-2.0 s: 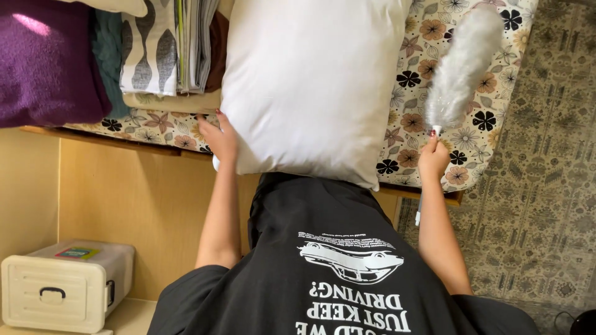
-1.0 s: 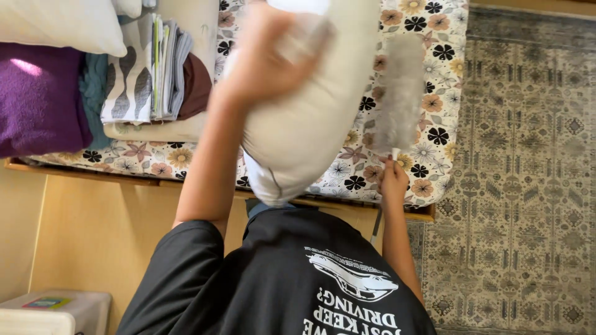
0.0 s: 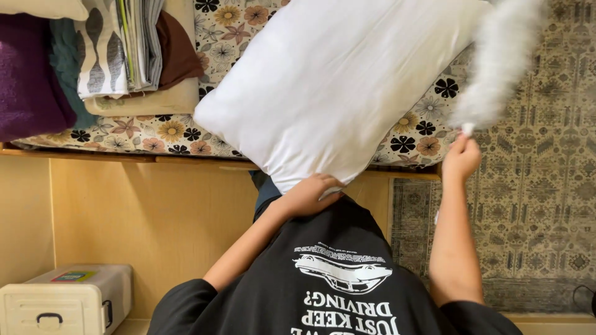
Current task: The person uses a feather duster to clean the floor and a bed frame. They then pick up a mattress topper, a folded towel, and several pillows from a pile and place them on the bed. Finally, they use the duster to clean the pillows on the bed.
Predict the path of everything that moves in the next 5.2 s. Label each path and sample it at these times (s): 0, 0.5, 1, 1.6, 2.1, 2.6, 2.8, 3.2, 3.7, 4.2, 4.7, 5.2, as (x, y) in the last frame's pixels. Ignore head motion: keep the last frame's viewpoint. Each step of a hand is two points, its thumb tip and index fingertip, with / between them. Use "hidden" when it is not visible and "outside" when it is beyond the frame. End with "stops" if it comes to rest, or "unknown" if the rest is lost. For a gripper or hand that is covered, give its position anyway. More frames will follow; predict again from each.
white pillow: (331, 79) (335, 83) (343, 66) (336, 63) (342, 60) (333, 70) (333, 72) (325, 75) (314, 96) (314, 105) (333, 84) (360, 68)
fluffy grey-white feather duster: (494, 73) (379, 69) (290, 89) outside (271, 79) (235, 149) (292, 84) (244, 131) (345, 125) (463, 156) (361, 89) (386, 63)
left hand: (338, 198)/(344, 185) (310, 160)/(295, 128) (311, 170)/(289, 136) (309, 166)/(288, 129) (312, 165)/(293, 134) (311, 163)/(292, 133) (311, 166)/(296, 138) (309, 168)/(292, 135) (304, 171)/(290, 137) (304, 172)/(289, 137) (307, 171)/(288, 142) (346, 109)/(311, 94)
right hand: (456, 137)/(449, 142) (413, 134)/(411, 150) (353, 136)/(356, 141) (389, 59)/(386, 69) (337, 122)/(335, 136) (299, 166)/(308, 175) (308, 149)/(320, 161) (316, 168)/(319, 179) (356, 195)/(354, 205) (400, 205)/(389, 210) (406, 150)/(400, 156) (429, 125)/(426, 135)

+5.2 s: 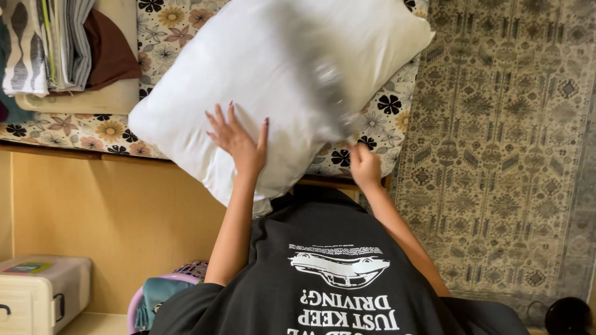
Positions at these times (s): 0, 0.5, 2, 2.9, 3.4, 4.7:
white pillow: (279, 84) (282, 70) (274, 58) (269, 64) (276, 68) (276, 87)
fluffy grey-white feather duster: (317, 79) (476, 60) outside outside (239, 95) (263, 114)
left hand: (265, 123)/(229, 107) (283, 129)/(245, 110) (283, 129)/(246, 107) (281, 125)/(243, 103) (273, 137)/(254, 119) (176, 139)/(184, 139)
right hand: (356, 144)/(356, 152) (444, 101)/(430, 116) outside (417, 36)/(415, 41) (319, 118)/(315, 117) (300, 184)/(299, 185)

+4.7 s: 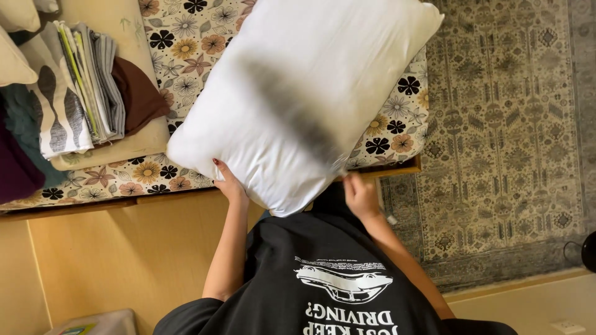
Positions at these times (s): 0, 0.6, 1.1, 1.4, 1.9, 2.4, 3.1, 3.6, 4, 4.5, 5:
white pillow: (303, 88) (297, 94) (299, 102) (301, 101) (278, 65) (278, 75) (274, 72) (281, 57) (279, 56) (277, 40) outside
fluffy grey-white feather duster: (298, 116) (405, 101) (406, 117) (444, 120) (492, 67) (191, 183) outside outside outside outside outside
left hand: (220, 160)/(221, 160) (221, 160)/(220, 165) (225, 161)/(222, 165) (223, 161)/(224, 162) (212, 119)/(215, 115) (208, 162)/(203, 156) (193, 142)/(194, 141) (195, 139)/(195, 140) (166, 128)/(181, 138) (138, 94)/(148, 90) (154, 74)/(134, 61)
right hand: (351, 175)/(349, 177) (384, 174)/(377, 181) (399, 187)/(391, 193) (419, 188)/(407, 192) (437, 152)/(424, 161) (281, 179)/(282, 173) (371, 37)/(375, 18) outside outside outside outside

